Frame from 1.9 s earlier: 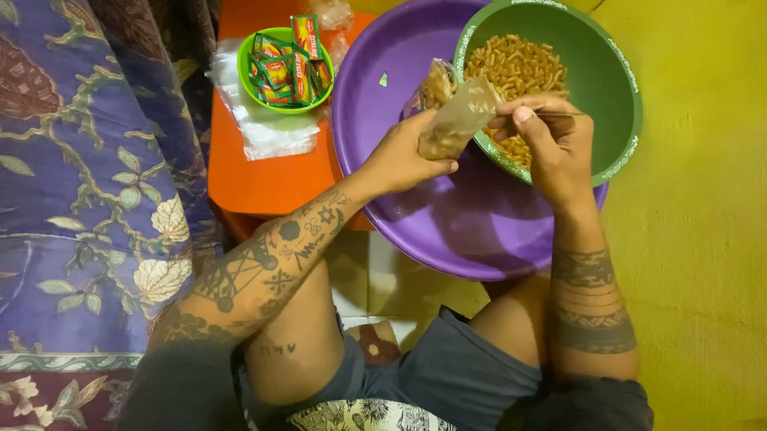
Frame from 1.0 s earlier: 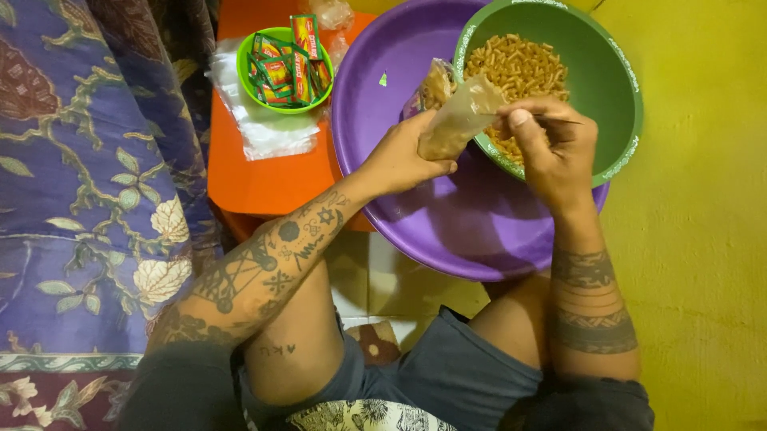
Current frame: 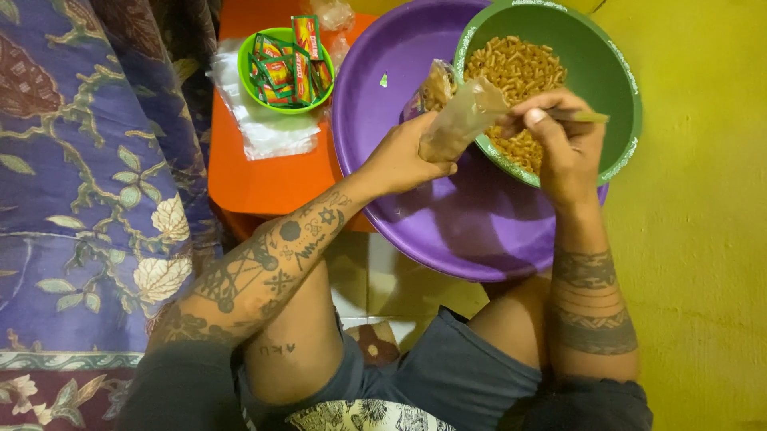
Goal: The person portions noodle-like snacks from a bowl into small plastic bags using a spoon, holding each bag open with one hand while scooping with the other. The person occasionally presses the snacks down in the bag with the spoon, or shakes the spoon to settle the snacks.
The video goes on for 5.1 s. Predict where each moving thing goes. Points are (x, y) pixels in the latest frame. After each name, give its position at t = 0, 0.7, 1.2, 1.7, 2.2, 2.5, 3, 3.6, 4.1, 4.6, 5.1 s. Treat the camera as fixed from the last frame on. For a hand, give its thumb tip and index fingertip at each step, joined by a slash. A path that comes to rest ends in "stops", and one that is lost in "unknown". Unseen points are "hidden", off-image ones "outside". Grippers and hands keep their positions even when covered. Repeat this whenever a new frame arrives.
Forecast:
clear plastic snack bag: (461, 121) (455, 123) (402, 96) (374, 94) (361, 91) (364, 93) (418, 119) (425, 142) (426, 148) (442, 136) (438, 126)
metal spoon: (530, 114) (507, 114) (583, 101) (563, 140) (559, 118) (571, 126) (596, 125) (479, 114) (466, 140) (479, 142) (477, 133)
left hand: (455, 171)/(450, 133) (455, 168)/(451, 126) (414, 137)/(408, 97) (394, 139)/(389, 109) (379, 137)/(368, 108) (382, 138)/(374, 105) (421, 162)/(417, 120) (408, 171)/(409, 133) (420, 173)/(420, 131) (436, 164)/(439, 127) (433, 157)/(430, 122)
right hand: (530, 113)/(516, 110) (503, 113)/(493, 112) (616, 98)/(590, 94) (554, 139)/(555, 136) (576, 111)/(564, 117) (587, 115)/(573, 125) (622, 113)/(603, 119) (491, 97)/(483, 108) (460, 139)/(451, 135) (478, 151)/(470, 147) (476, 139)/(465, 134)

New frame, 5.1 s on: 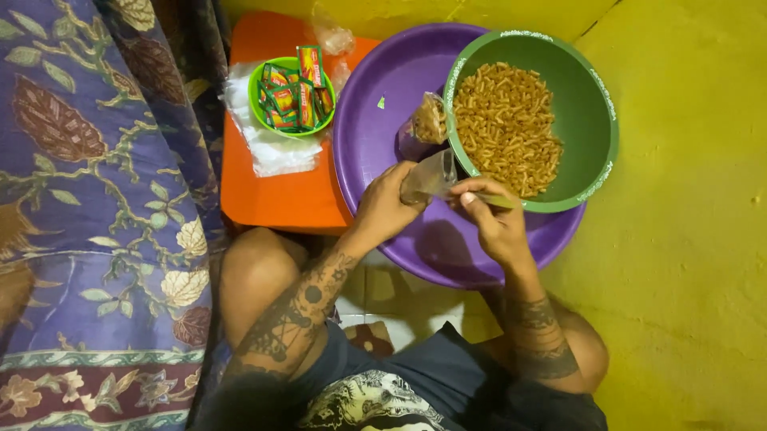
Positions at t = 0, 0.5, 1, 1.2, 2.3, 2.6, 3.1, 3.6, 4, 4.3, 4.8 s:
clear plastic snack bag: (429, 177) (435, 177) (432, 180) (431, 182) (434, 182) (415, 165) (417, 167) (424, 171) (429, 180) stops
metal spoon: (463, 193) (471, 187) (478, 187) (474, 189) (498, 180) (586, 163) (564, 166) (561, 170) (531, 172) (473, 188) (479, 191)
left hand: (424, 205)/(421, 173) (426, 201)/(424, 167) (420, 205)/(419, 169) (423, 206)/(422, 169) (429, 206)/(432, 171) (431, 183)/(417, 153) (432, 187)/(419, 159) (426, 193)/(419, 166) (422, 205)/(421, 170) (425, 205)/(425, 172) (433, 205)/(426, 172)
right hand: (461, 199)/(453, 192) (473, 189)/(465, 187) (483, 188)/(473, 183) (472, 191)/(462, 186) (505, 174)/(495, 168) (603, 164)/(586, 158) (581, 164)/(560, 165) (582, 162)/(563, 165) (552, 161)/(528, 164) (474, 186)/(465, 179) (482, 192)/(469, 186)

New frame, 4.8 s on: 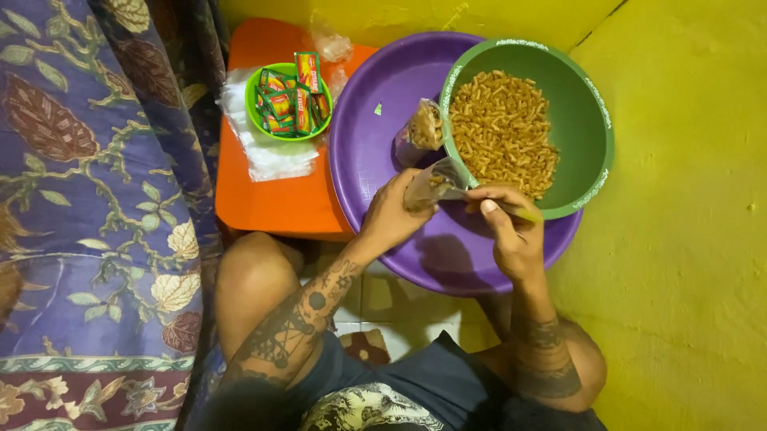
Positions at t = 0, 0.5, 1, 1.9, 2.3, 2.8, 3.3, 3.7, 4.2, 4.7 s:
metal spoon: (483, 200) (483, 203) (487, 202) (486, 207) (480, 204) (472, 201) (471, 202) (465, 204) (472, 203) (478, 204)
right hand: (486, 201)/(472, 195) (479, 203)/(466, 197) (481, 200)/(468, 195) (475, 204)/(465, 199) (471, 205)/(460, 199) (463, 203)/(455, 193) (466, 200)/(457, 196) (453, 208)/(450, 196) (468, 201)/(459, 193) (473, 199)/(461, 196)

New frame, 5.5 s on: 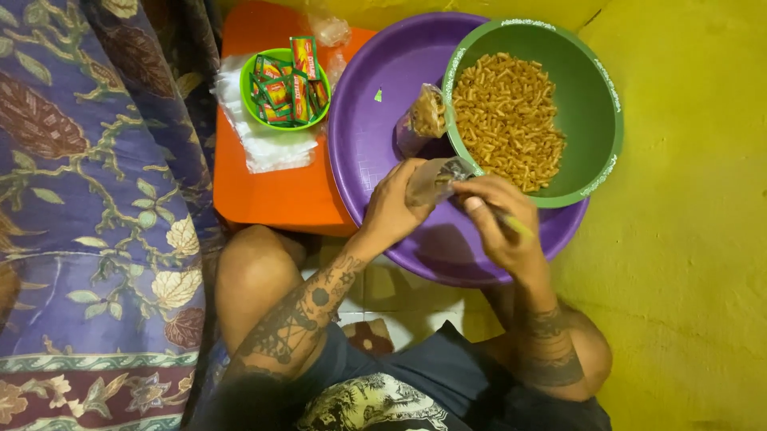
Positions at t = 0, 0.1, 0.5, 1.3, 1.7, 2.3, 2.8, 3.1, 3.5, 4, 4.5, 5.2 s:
clear plastic snack bag: (435, 181) (431, 178) (419, 169) (433, 176) (432, 176) (433, 176) (432, 177) (433, 179) (435, 185) (432, 172) (431, 180) (426, 173)
metal spoon: (477, 199) (511, 187) (552, 164) (568, 160) (575, 157) (564, 159) (585, 162) (548, 175) (519, 176) (482, 178) (474, 187) (460, 190)
left hand: (432, 205)/(430, 166) (431, 200)/(426, 164) (431, 188)/(422, 156) (434, 194)/(429, 162) (433, 194)/(430, 164) (430, 198)/(429, 165) (426, 202)/(423, 168) (425, 205)/(424, 170) (427, 209)/(426, 168) (429, 200)/(423, 162) stops
right hand: (469, 198)/(454, 188) (514, 182)/(493, 170) (562, 159)/(548, 163) (569, 151)/(550, 167) (582, 149)/(557, 161) (576, 148)/(552, 155) (590, 147)/(563, 159) (552, 159)/(526, 172) (520, 166)/(504, 175) (489, 184)/(484, 179) (477, 193)/(468, 184) (454, 202)/(446, 192)

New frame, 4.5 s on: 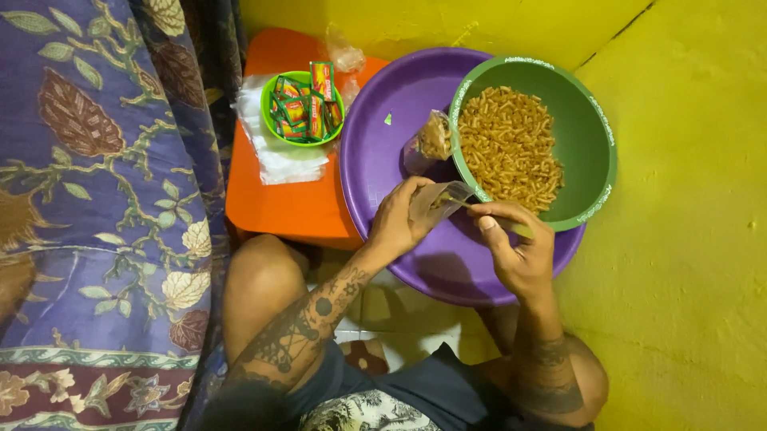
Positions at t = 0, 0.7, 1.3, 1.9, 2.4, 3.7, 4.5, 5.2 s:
metal spoon: (481, 212) (467, 215) (480, 213) (492, 212) (485, 216) (477, 214) (460, 211) (445, 223)
left hand: (439, 216)/(433, 187) (436, 218)/(430, 188) (438, 219)/(432, 190) (436, 218)/(434, 189) (437, 220)/(434, 189) (441, 237)/(444, 200) (426, 202)/(425, 191) (415, 195)/(418, 187)
right hand: (483, 218)/(474, 209) (461, 225)/(454, 215) (472, 219)/(466, 210) (490, 214)/(483, 208) (478, 216)/(470, 212) (463, 212)/(456, 208) (454, 214)/(451, 209) (440, 223)/(434, 216)

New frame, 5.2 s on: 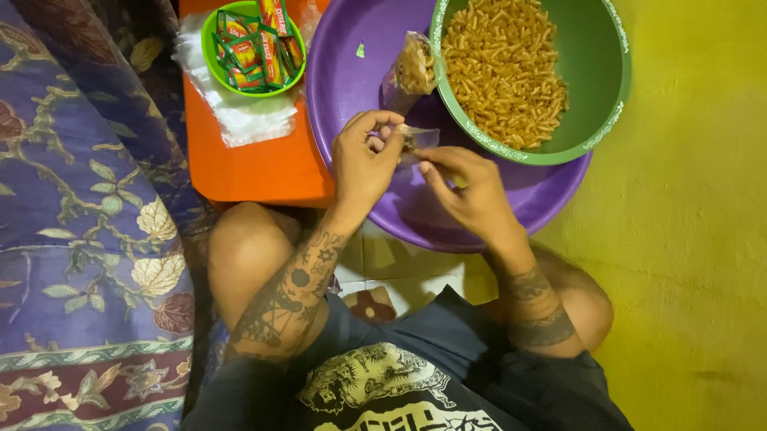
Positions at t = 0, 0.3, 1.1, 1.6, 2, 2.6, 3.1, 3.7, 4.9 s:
clear plastic snack bag: (413, 146) (410, 148) (410, 158) (412, 161) (412, 161) (413, 163) (412, 158) (413, 153) (417, 120)
metal spoon: (431, 164) (438, 164) (426, 167) (431, 168) (430, 167) (431, 167) (431, 165) (435, 167) (630, 73)
left hand: (397, 134)/(399, 124) (404, 137)/(406, 125) (407, 141)/(412, 132) (409, 143)/(414, 134) (410, 143)/(414, 133) (412, 146)/(416, 135) (416, 147)/(419, 132) (424, 145)/(417, 130) (448, 154)/(432, 112)
right hand: (425, 165)/(419, 157) (432, 164)/(421, 154) (420, 169)/(411, 167) (424, 168)/(415, 164) (424, 169)/(416, 162) (423, 170)/(414, 164) (425, 169)/(417, 159) (429, 170)/(426, 167) (628, 63)/(637, 69)

